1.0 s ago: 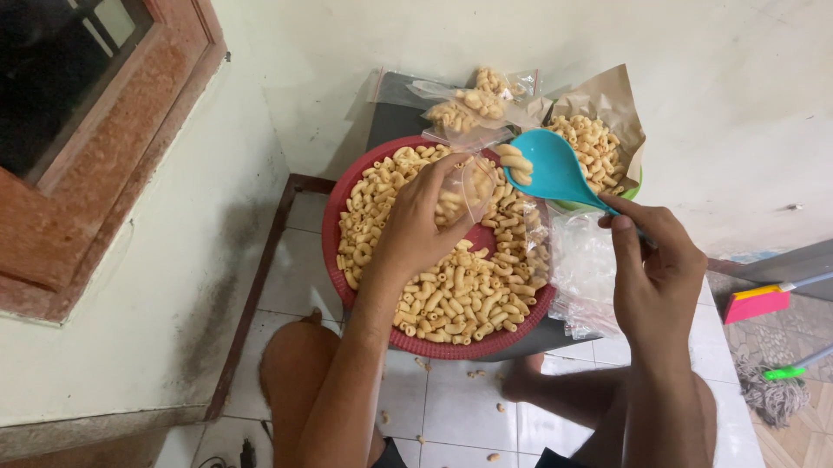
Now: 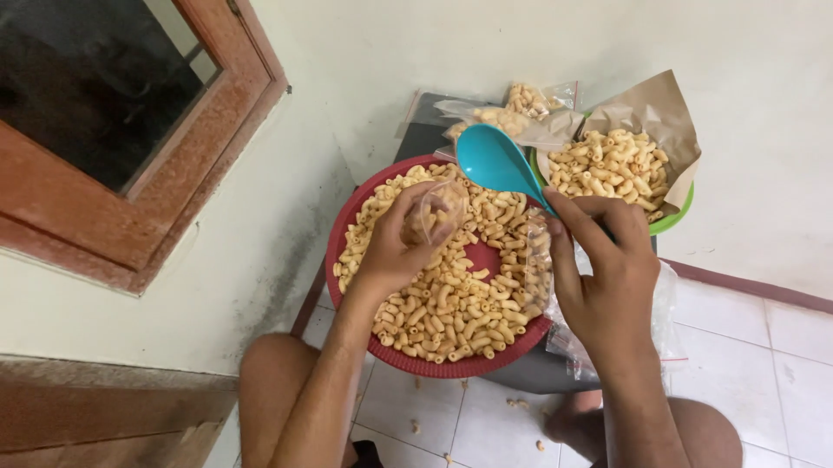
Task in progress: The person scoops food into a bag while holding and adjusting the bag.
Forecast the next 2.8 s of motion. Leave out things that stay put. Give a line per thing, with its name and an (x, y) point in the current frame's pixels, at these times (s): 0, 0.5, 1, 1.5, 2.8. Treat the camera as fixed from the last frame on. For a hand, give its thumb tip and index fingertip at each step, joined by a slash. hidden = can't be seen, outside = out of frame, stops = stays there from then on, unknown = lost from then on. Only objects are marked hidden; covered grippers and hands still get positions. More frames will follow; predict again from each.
turquoise plastic scoop: (508, 169) (504, 239) (516, 250) stops
clear zip bag of macaroni snacks: (436, 214) (439, 215) (472, 257) (467, 258) (456, 272)
left hand: (452, 227)/(445, 183) (428, 209)/(429, 175) (505, 265)/(443, 205) (483, 273)/(467, 255) (433, 254)/(429, 248)
right hand: (555, 217)/(547, 190) (530, 254)/(526, 244) (462, 312)/(475, 231) (477, 304)/(467, 251) (480, 280)/(470, 250)

